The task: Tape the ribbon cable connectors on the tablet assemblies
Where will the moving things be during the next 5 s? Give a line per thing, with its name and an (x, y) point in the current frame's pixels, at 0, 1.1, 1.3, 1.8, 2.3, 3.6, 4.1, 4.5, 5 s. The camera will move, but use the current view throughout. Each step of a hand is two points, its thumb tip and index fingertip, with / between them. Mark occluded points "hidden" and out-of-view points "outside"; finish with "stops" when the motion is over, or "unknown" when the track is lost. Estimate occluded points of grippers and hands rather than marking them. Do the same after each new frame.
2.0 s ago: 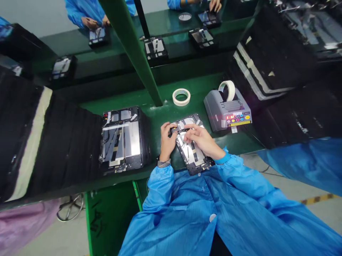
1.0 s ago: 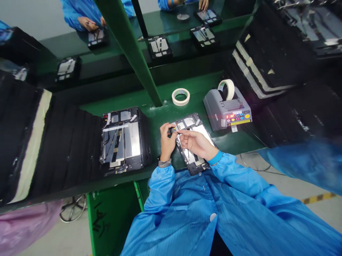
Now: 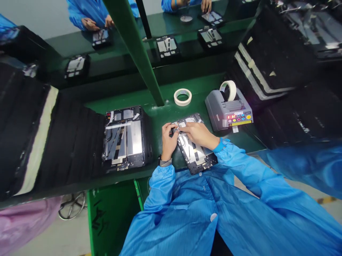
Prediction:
open tablet assembly: (195, 144) (195, 144) (195, 144) (195, 144) (195, 141) (120, 139) (121, 137) stops
short white tape strip: (235, 129) (235, 129) (235, 129) (235, 129) (235, 129) (235, 129) (235, 129) (236, 129) (250, 131)
left hand: (176, 132)/(178, 128) (172, 129)/(171, 123) (172, 129)/(171, 123) (173, 129)/(171, 124) (174, 128)/(171, 124) (106, 135)/(101, 138) (114, 141)/(99, 136) (182, 134)/(170, 126) (185, 123)/(178, 116)
right hand: (188, 131)/(180, 130) (186, 131)/(178, 130) (186, 132)/(178, 130) (189, 130)/(180, 127) (220, 145)/(214, 133) (130, 162)/(140, 132) (166, 167)/(160, 158) (241, 131)/(236, 134) (244, 133)/(243, 135)

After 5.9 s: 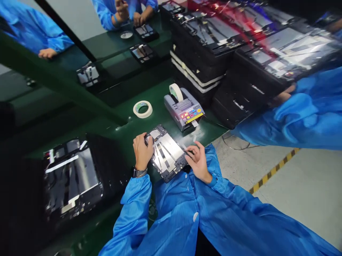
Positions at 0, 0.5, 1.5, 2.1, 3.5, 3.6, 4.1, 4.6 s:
open tablet assembly: (166, 153) (164, 157) (162, 160) stops
short white tape strip: (194, 139) (168, 126) (150, 118) (150, 113) (142, 125) (142, 125) (144, 123) (160, 113)
short white tape strip: (181, 128) (166, 132) (153, 125) (154, 128) hidden hidden hidden (152, 141)
left hand: (150, 138)/(147, 133) (163, 136)/(155, 128) (158, 138)/(155, 131) stops
right hand: (187, 157)/(195, 144) (170, 143)/(169, 130) (161, 135)/(152, 121) (160, 132)/(153, 115) (163, 135)/(148, 125) (163, 135)/(148, 125) (161, 138)/(146, 125) (162, 132)/(162, 115)

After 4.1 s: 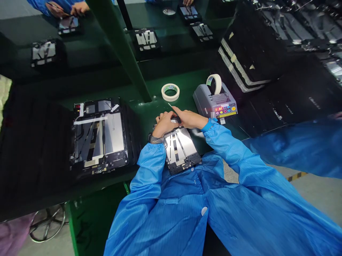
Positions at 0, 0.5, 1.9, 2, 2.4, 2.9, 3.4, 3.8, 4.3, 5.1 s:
short white tape strip: (170, 105) (188, 101) (151, 120) (148, 121) (147, 122) (148, 124) (154, 120) (159, 132) (161, 132) hidden
left hand: (179, 124)/(176, 118) (179, 124)/(177, 119) (161, 137)/(155, 127) (161, 137)/(155, 126) (161, 137)/(157, 126) (161, 136)/(157, 127) (162, 136)/(157, 127) (160, 137)/(157, 126) (161, 136)/(161, 130) (161, 135)/(163, 131)
right hand: (181, 125)/(171, 108) (183, 119)/(188, 103) (167, 130)/(154, 122) (166, 130)/(152, 122) (164, 130)/(151, 124) (166, 130)/(151, 125) (169, 130)/(156, 122) (166, 141)/(161, 136) (169, 138)/(164, 135) (173, 138)/(166, 139)

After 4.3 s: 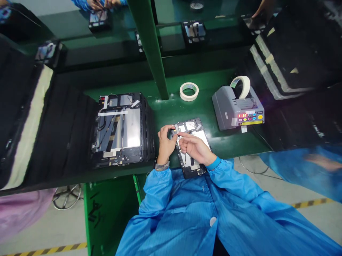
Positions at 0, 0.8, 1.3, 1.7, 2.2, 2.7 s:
left hand: (174, 135)/(176, 129) (175, 135)/(177, 131) (175, 133)/(177, 130) (176, 133)/(177, 131) (175, 135)/(173, 129) (188, 158)/(170, 142)
right hand: (184, 139)/(179, 135) (187, 140)/(179, 139) (188, 138)/(179, 134) (194, 136)/(187, 132) (220, 152)/(216, 143) (208, 156)/(211, 138)

